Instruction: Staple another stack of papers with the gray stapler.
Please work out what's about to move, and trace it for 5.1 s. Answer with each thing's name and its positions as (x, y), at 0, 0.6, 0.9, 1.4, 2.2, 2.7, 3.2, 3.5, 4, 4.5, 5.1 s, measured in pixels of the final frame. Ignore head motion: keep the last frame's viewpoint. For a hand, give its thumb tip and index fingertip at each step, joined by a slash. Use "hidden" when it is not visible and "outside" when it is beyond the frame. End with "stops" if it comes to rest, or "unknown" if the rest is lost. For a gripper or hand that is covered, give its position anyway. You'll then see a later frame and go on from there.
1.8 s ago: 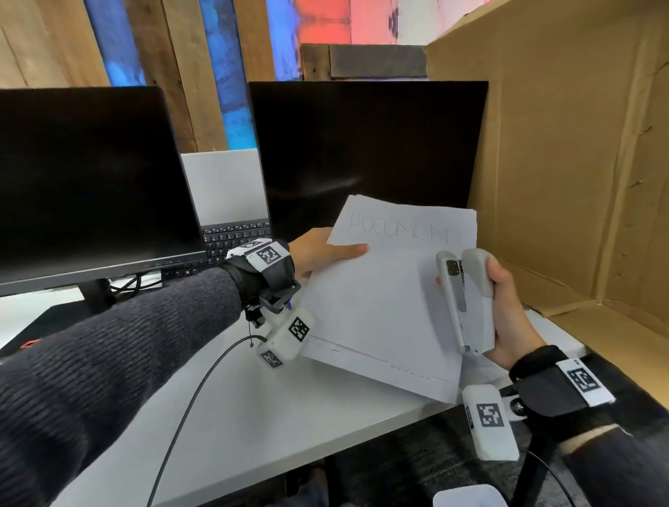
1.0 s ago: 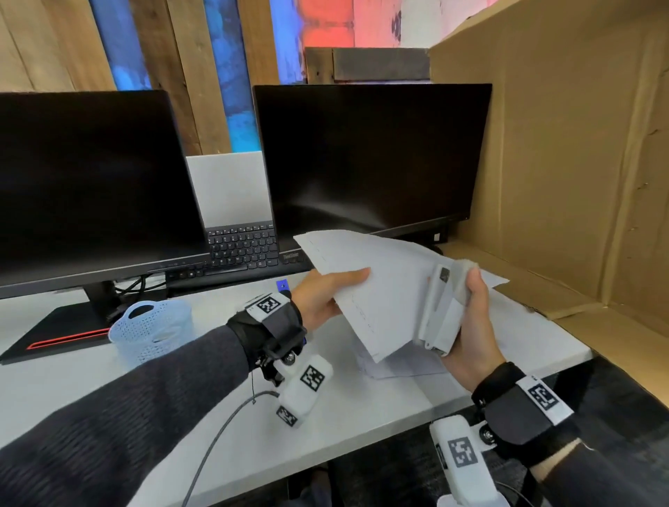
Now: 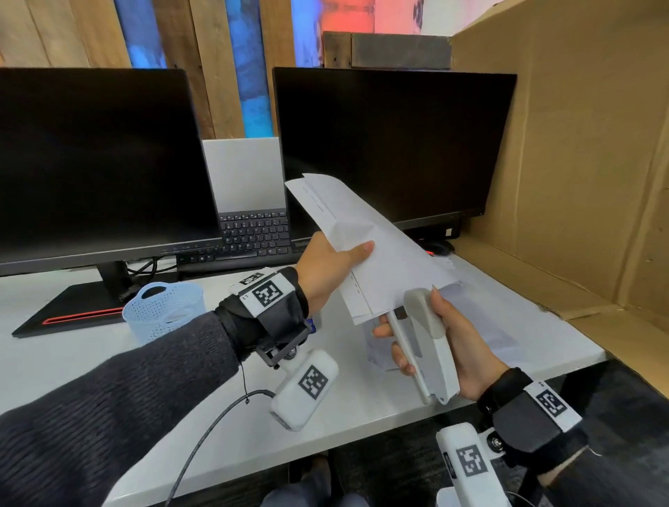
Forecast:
stapled white paper sheets: (373, 251) (376, 252) (381, 256) (374, 258) (373, 262) (371, 262) (370, 264) (370, 265) (365, 265) (295, 272) (245, 265)
gray stapler: (426, 345) (421, 348) (420, 351) (431, 347) (433, 349) (432, 351) (436, 348) (435, 350) (437, 349) (437, 341) (404, 321)
left hand: (369, 245)/(365, 231) (380, 254)/(373, 238) (381, 258)/(376, 243) (374, 260)/(369, 247) (373, 264)/(368, 250) (372, 265)/(370, 252) (369, 267)/(369, 253) (370, 267)/(369, 255) (364, 266)/(361, 252) (287, 265)/(291, 251) (220, 244)/(233, 237)
right hand: (431, 292)/(380, 317) (418, 286)/(376, 304) (411, 293)/(384, 311) (434, 273)/(377, 318) (425, 293)/(382, 315) (421, 291)/(381, 318) (428, 286)/(385, 315) (424, 292)/(392, 313) (426, 285)/(392, 316) (404, 311)/(411, 321) (379, 283)/(404, 299)

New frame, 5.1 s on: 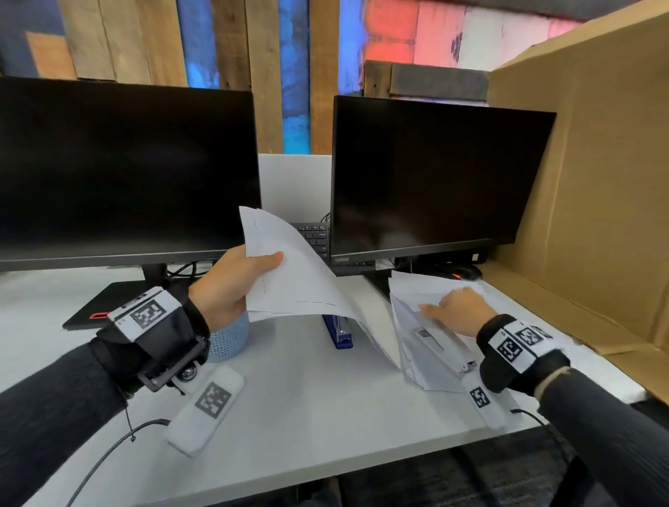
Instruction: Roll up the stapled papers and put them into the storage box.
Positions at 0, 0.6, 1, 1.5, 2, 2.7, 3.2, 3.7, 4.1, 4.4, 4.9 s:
stapled white paper sheets: (301, 277) (320, 269) (323, 268) (327, 297) (328, 299) (333, 287) (344, 284) (359, 273) (348, 300) (358, 317) (338, 335)
gray stapler: (441, 343) hidden hidden hidden hidden hidden hidden hidden (462, 338) stops
left hand: (282, 256)/(291, 250) (298, 233)/(298, 226) (320, 214)/(319, 206) (334, 227)/(334, 217) (331, 229)/(325, 211) (313, 236)/(310, 230) (308, 253)/(304, 246) (298, 231)/(297, 227) (292, 246)/(284, 232) (297, 247)/(299, 221) (335, 210)/(352, 206)
right hand: (418, 303)/(441, 321) (351, 300)/(351, 297) (352, 243)/(351, 249) (345, 246)/(349, 253) (345, 254)/(352, 262) (361, 234)/(359, 241) (388, 222)/(380, 227) (443, 197)/(436, 198) (417, 242)/(415, 211) (425, 237)/(420, 226) (348, 306)/(352, 261)

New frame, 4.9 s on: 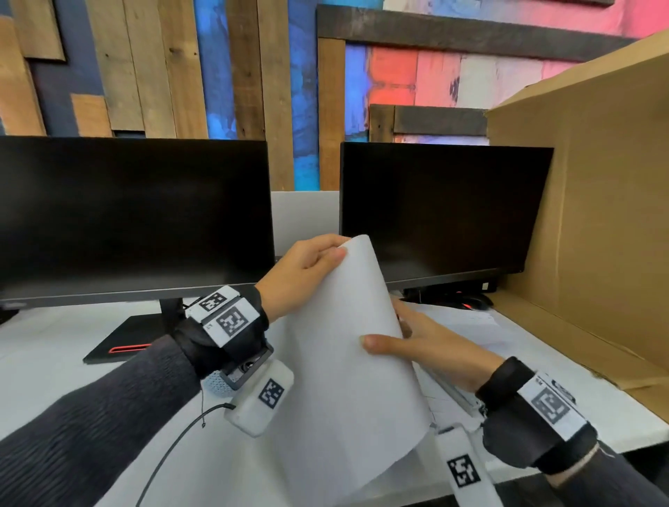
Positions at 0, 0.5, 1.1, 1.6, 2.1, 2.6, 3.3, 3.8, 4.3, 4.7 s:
stapled white paper sheets: (347, 371) (366, 354) (366, 417) (372, 411) (384, 407) (365, 376) (369, 342) (362, 342) (346, 333) (395, 343)
left hand: (342, 249)/(358, 245) (369, 259)/(365, 220) (368, 311)/(366, 325) (359, 310)/(368, 327) (343, 313)/(351, 289) (333, 314)/(320, 308) (387, 307)/(338, 268) (388, 309)/(334, 270) (348, 289)/(353, 280) (345, 309)/(345, 295)
right hand: (356, 343)/(359, 297) (385, 309)/(380, 304) (375, 335)/(349, 359) (385, 322)/(366, 357) unknown

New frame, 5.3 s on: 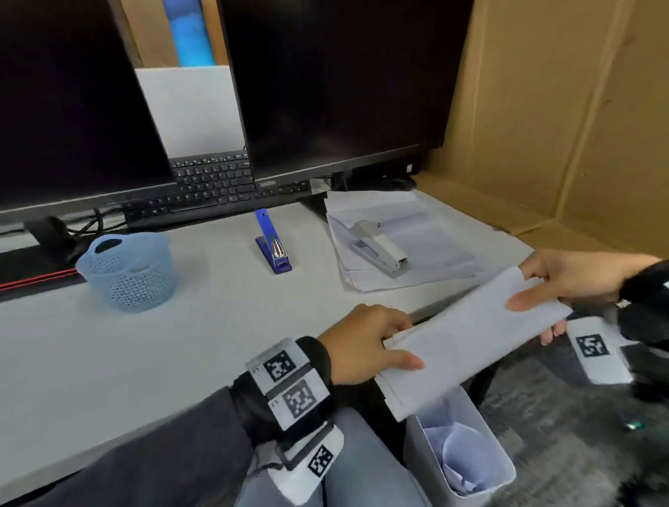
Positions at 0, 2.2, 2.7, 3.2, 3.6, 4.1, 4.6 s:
stapled white paper sheets: (470, 340) hidden (456, 453) (441, 445) (450, 450) (454, 449) (458, 445)
left hand: (424, 363)/(414, 347) (422, 392)/(424, 396) (416, 390)/(419, 391) (413, 386)/(415, 384) (407, 382)/(410, 382) (413, 386)/(417, 385) (422, 392)/(428, 391)

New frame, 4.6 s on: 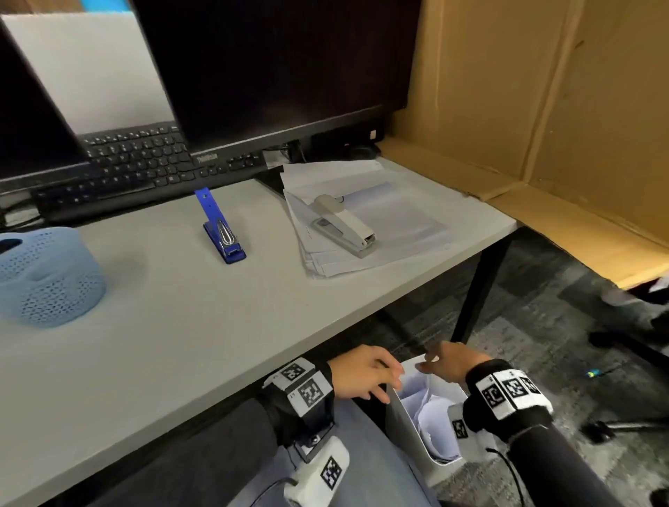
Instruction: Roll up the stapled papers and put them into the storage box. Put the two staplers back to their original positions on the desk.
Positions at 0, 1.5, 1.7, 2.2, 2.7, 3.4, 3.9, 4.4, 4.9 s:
gray stapler: (343, 225) (354, 233) (369, 237) (369, 231) (260, 236) (215, 247) (182, 247) (169, 244) (157, 240)
blue stapler: (221, 227) (219, 237) (212, 238) (206, 241) (188, 246) (154, 262) (126, 261) (103, 251) (103, 251)
light blue plastic basket: (48, 277) (48, 277) (48, 277) (48, 277) (48, 277) (48, 277) (48, 277) (83, 279) (83, 266)
left hand: (398, 375)/(404, 372) (249, 248)/(234, 230) (245, 253)/(228, 230) (232, 263)/(213, 210) (217, 268)/(186, 204) (185, 279)/(146, 227) (156, 256)/(121, 206) (44, 261)/(12, 237) (69, 253)/(39, 243)
right hand: (415, 361)/(425, 360) (342, 253)/(355, 236) (358, 263)/(365, 246) (358, 241)/(369, 241) (237, 218)/(259, 225) (186, 240)/(216, 253) (155, 246)/(175, 247) (129, 280)/(167, 211) (115, 274)/(150, 208)

